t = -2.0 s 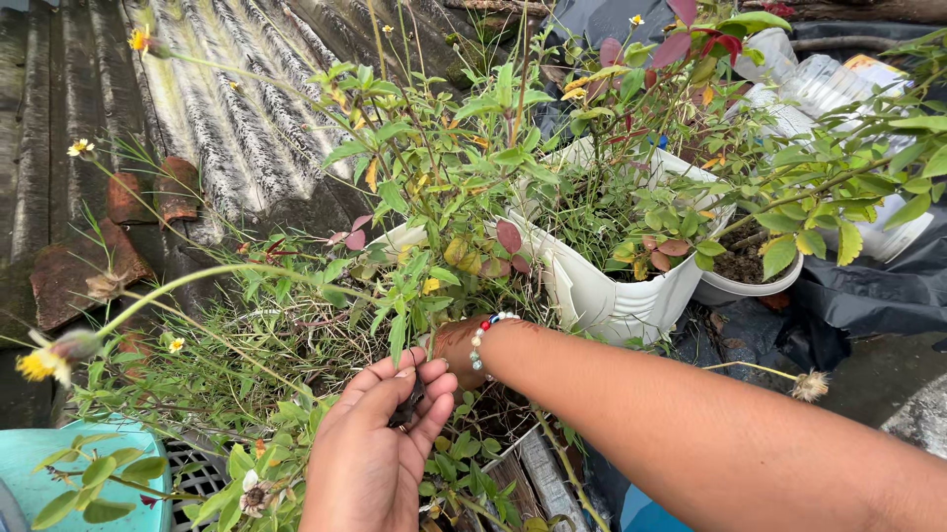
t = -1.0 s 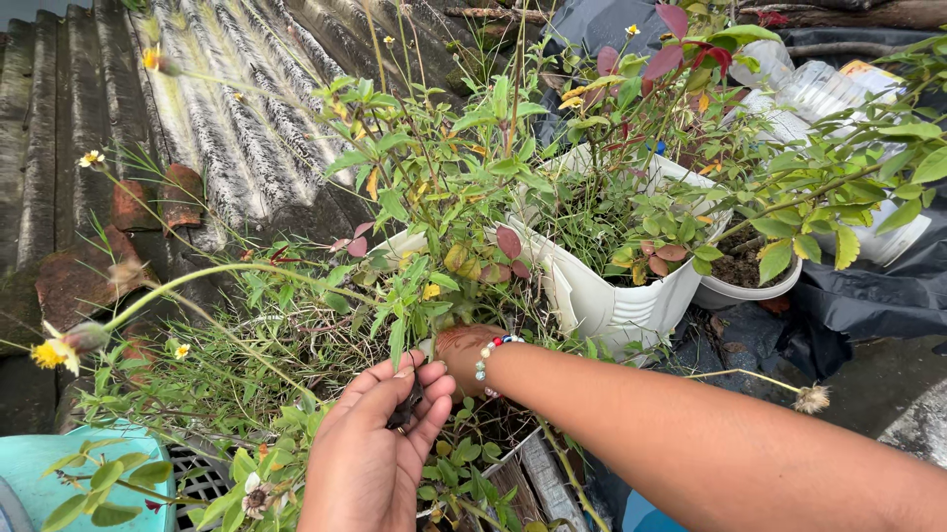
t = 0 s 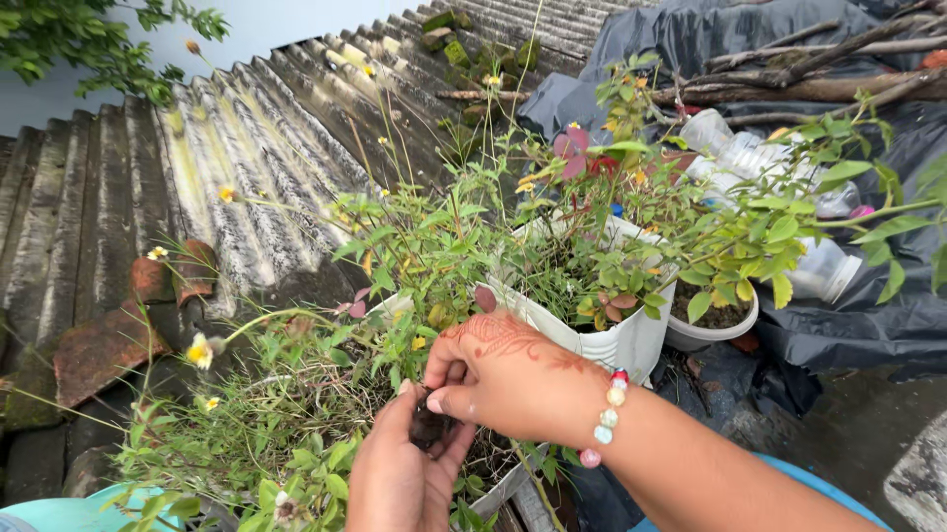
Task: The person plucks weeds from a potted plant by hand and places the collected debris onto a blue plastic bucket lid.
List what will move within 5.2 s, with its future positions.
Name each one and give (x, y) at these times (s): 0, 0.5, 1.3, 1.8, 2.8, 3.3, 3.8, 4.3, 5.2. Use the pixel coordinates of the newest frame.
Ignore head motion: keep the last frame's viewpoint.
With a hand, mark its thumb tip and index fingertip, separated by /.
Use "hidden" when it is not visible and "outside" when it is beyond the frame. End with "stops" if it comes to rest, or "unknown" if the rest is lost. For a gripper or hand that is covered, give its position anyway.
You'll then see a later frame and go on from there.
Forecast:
large clump of dark dead leaves: (426, 424) (434, 438) (128, 507) outside outside outside hidden hidden hidden
left hand: (403, 389)/(435, 382) (400, 385)/(438, 385) (80, 425)/(143, 419) outside outside outside outside outside (544, 500)/(528, 518)
right hand: (439, 408)/(440, 389) (431, 393)/(411, 376) outside outside outside outside outside outside outside/(620, 505)

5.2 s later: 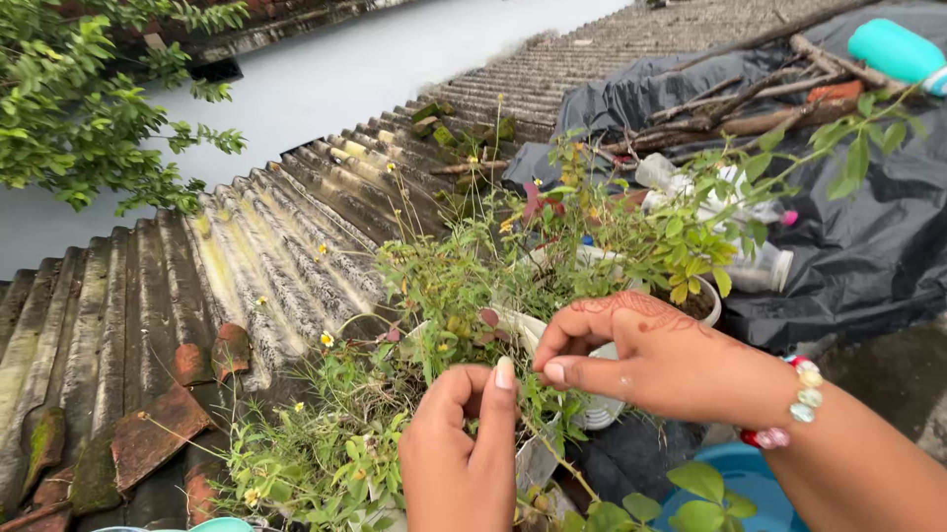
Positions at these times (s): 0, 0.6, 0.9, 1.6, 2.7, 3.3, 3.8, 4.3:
left hand: (503, 366)/(501, 388) (450, 378)/(459, 363) (455, 401)/(459, 393) (438, 431)/(437, 403) (432, 419)/(431, 390) (440, 415)/(429, 386) (447, 399)/(442, 374) (442, 395)/(439, 369)
right hand: (551, 374)/(544, 368) (486, 387)/(488, 385) (494, 427)/(493, 430) (481, 396)/(469, 402) (461, 451)/(457, 432) (470, 421)/(471, 411) (484, 435)/(473, 435) (475, 440)/(465, 440)

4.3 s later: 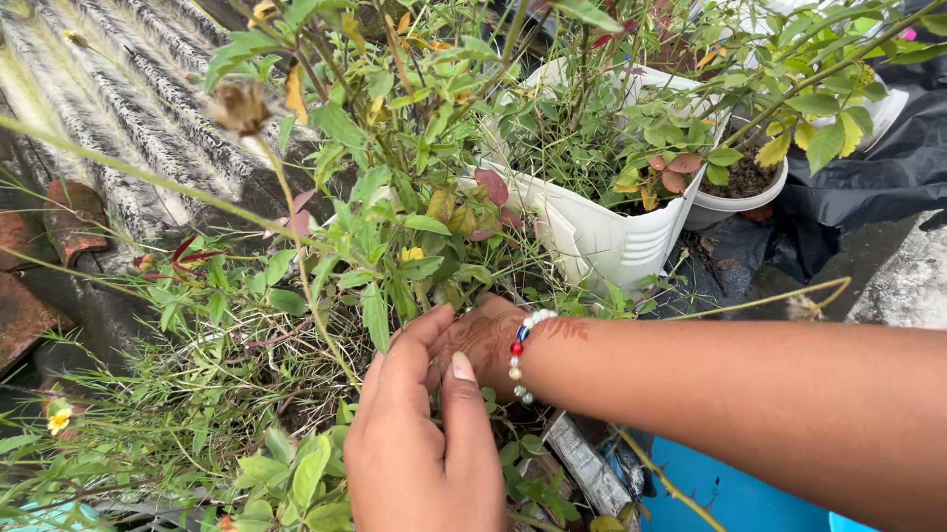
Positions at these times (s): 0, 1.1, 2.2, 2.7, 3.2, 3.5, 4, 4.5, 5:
small clump of dark dead leaves: hidden (570, 279) (534, 384) (519, 404) (494, 428) (433, 469) outside hidden hidden
left hand: (453, 362)/(440, 309) (514, 252)/(533, 252) (502, 343)/(515, 330) (479, 365)/(497, 350) (447, 396)/(467, 376) (353, 437)/(403, 402) outside unknown
right hand: (479, 385)/(461, 382) (609, 265)/(605, 232) (539, 356)/(523, 340) (542, 355)/(529, 354) (539, 352)/(522, 344) (503, 384)/(456, 359) unknown

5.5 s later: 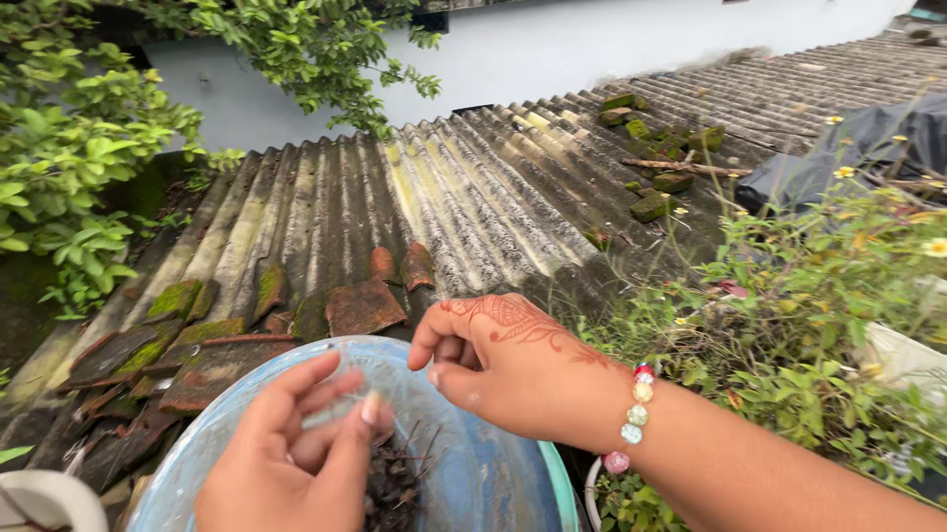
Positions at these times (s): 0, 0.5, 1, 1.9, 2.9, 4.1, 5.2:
left hand: (359, 419)/(330, 371) (570, 377)/(542, 335) (723, 343)/(718, 311) (922, 371)/(898, 376) (754, 454)/(739, 420) (772, 447)/(752, 413) (805, 345)/(784, 336)
right hand: (434, 379)/(425, 367) (625, 358)/(598, 340) (845, 331)/(802, 327) outside (785, 444)/(768, 440) (763, 430)/(737, 433) (905, 341)/(892, 326)

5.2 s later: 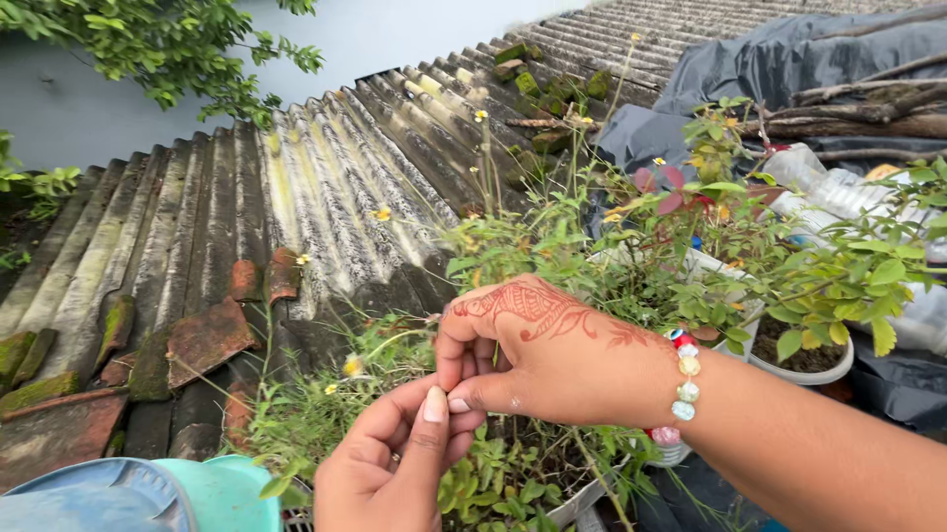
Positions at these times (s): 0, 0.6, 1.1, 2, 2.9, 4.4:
left hand: (434, 393)/(443, 373) outside outside (266, 361)/(265, 370) (522, 440)/(514, 400) (461, 405)/(450, 365)
right hand: (457, 407)/(458, 384) (90, 491)/(63, 485) outside (301, 417)/(315, 403) (525, 433)/(510, 436) (494, 379)/(469, 385)

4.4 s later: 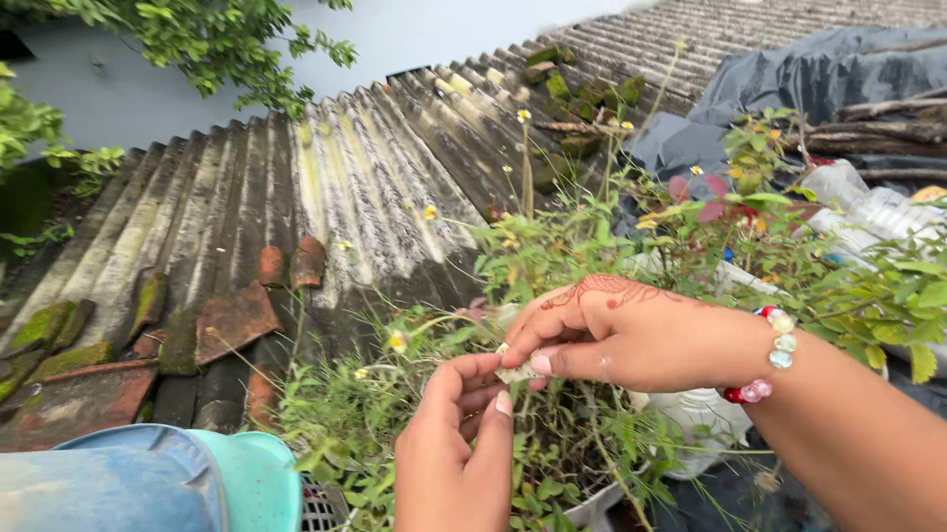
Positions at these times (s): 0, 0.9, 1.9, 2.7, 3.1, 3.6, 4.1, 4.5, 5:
small cream-colored flat fragment: (516, 372) (5, 451) (66, 439) stops
left hand: (502, 395)/(491, 355) outside outside outside outside outside outside outside outside
right hand: (539, 371)/(513, 375) (5, 465)/(4, 448) (32, 450)/(42, 437) (55, 416)/(59, 408) (78, 427)/(83, 417) (66, 436)/(67, 425) (88, 425)/(84, 416) (125, 456)/(117, 388) outside/(117, 482)

